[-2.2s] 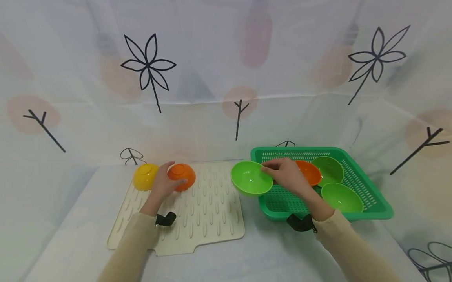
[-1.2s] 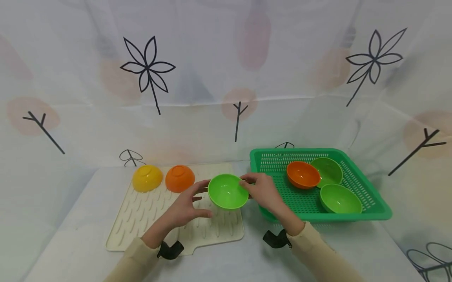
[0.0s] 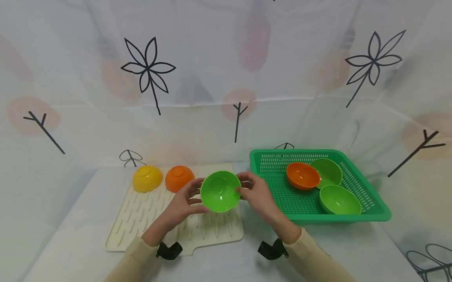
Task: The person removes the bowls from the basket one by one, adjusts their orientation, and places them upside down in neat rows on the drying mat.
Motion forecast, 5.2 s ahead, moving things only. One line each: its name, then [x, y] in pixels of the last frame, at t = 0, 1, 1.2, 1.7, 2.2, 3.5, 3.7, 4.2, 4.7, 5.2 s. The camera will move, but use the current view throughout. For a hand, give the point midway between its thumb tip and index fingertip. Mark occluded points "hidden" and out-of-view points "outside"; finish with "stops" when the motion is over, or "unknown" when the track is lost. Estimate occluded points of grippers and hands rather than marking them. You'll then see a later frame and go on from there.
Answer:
green plastic bowl: [220, 192] [214, 188] [214, 189] [217, 193] [218, 192] [212, 193] [212, 193] [211, 188] [212, 180] [213, 178]
left hand: [214, 194] [209, 193] [210, 195] [213, 199] [212, 193] [215, 192] [215, 192] [215, 186] [217, 178] [219, 173]
right hand: [241, 184] [234, 187] [234, 187] [232, 187] [233, 188] [227, 192] [227, 192] [227, 186] [228, 182] [229, 182]

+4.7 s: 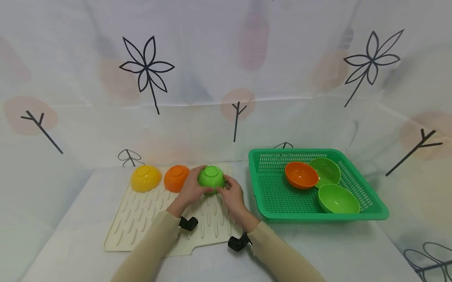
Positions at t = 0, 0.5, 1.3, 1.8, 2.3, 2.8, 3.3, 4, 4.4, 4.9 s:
orange plastic bowl: [302, 175] [302, 175] [302, 175] [302, 175] [302, 175] [302, 175] [302, 175] [299, 176] [298, 171] [290, 165]
right hand: [227, 181] [228, 181] [227, 179] [256, 164] [305, 152] [314, 158] [315, 165] [319, 173] [317, 168] [308, 159]

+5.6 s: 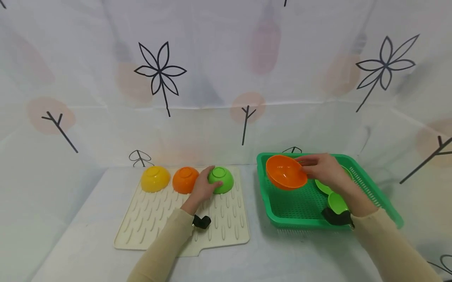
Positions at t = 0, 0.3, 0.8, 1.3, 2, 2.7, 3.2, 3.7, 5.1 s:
orange plastic bowl: [287, 172] [280, 176] [265, 184] [247, 191] [234, 197] [230, 202] [227, 201] [225, 204] [217, 205]
left hand: [224, 174] [224, 172] [234, 182] [241, 195] [232, 197] [229, 204] [225, 208] [222, 208] [219, 202]
right hand: [304, 166] [297, 169] [283, 176] [266, 181] [256, 187] [253, 198] [253, 197] [243, 203] [232, 205]

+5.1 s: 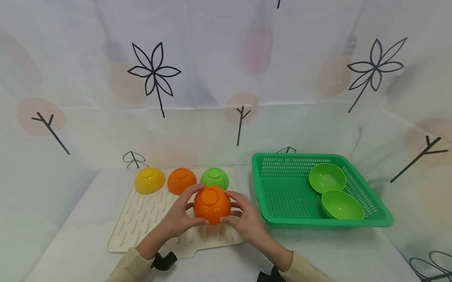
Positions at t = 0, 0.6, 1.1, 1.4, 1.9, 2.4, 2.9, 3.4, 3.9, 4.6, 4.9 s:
orange plastic bowl: [212, 205] [192, 208] [173, 213] [161, 212] [144, 212] stops
left hand: [214, 203] [195, 206] [175, 210] [163, 209] [147, 209] [143, 209] stops
right hand: [227, 205] [206, 208] [187, 211] [177, 211] [165, 216] [161, 220] [168, 214] [209, 180] [277, 156] [330, 179] [332, 187]

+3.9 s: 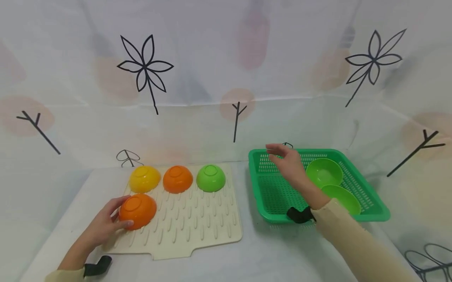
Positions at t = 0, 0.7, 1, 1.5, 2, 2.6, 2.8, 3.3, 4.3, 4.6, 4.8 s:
green plastic bowl: [342, 200] [342, 200] [342, 200] [339, 199] [329, 194] [316, 182] [313, 180] [302, 177] [254, 188] [237, 198] [229, 204]
left hand: [137, 210] [138, 210] [138, 210] [137, 209] [138, 209] [139, 210] [139, 210] [140, 204] [192, 191] [212, 198] [218, 201]
right hand: [274, 152] [327, 174] [329, 183] [337, 188] [340, 182] [332, 175] [328, 173] [316, 170] [271, 178] [255, 187] [247, 192]

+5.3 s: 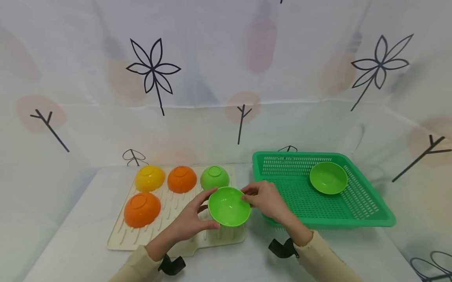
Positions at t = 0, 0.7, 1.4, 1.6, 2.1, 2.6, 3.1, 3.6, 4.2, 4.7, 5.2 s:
green plastic bowl: [229, 207] [227, 205] [226, 204] [225, 203] [222, 199] [223, 202] [222, 205] [221, 210] [219, 212] [216, 211] [211, 213]
left hand: [226, 206] [222, 206] [221, 206] [219, 205] [219, 206] [220, 208] [220, 205] [224, 212] [221, 212] [218, 211] [213, 214]
right hand: [247, 197] [248, 196] [247, 197] [244, 196] [241, 194] [241, 194] [240, 195] [238, 198] [238, 199] [234, 203] [227, 210]

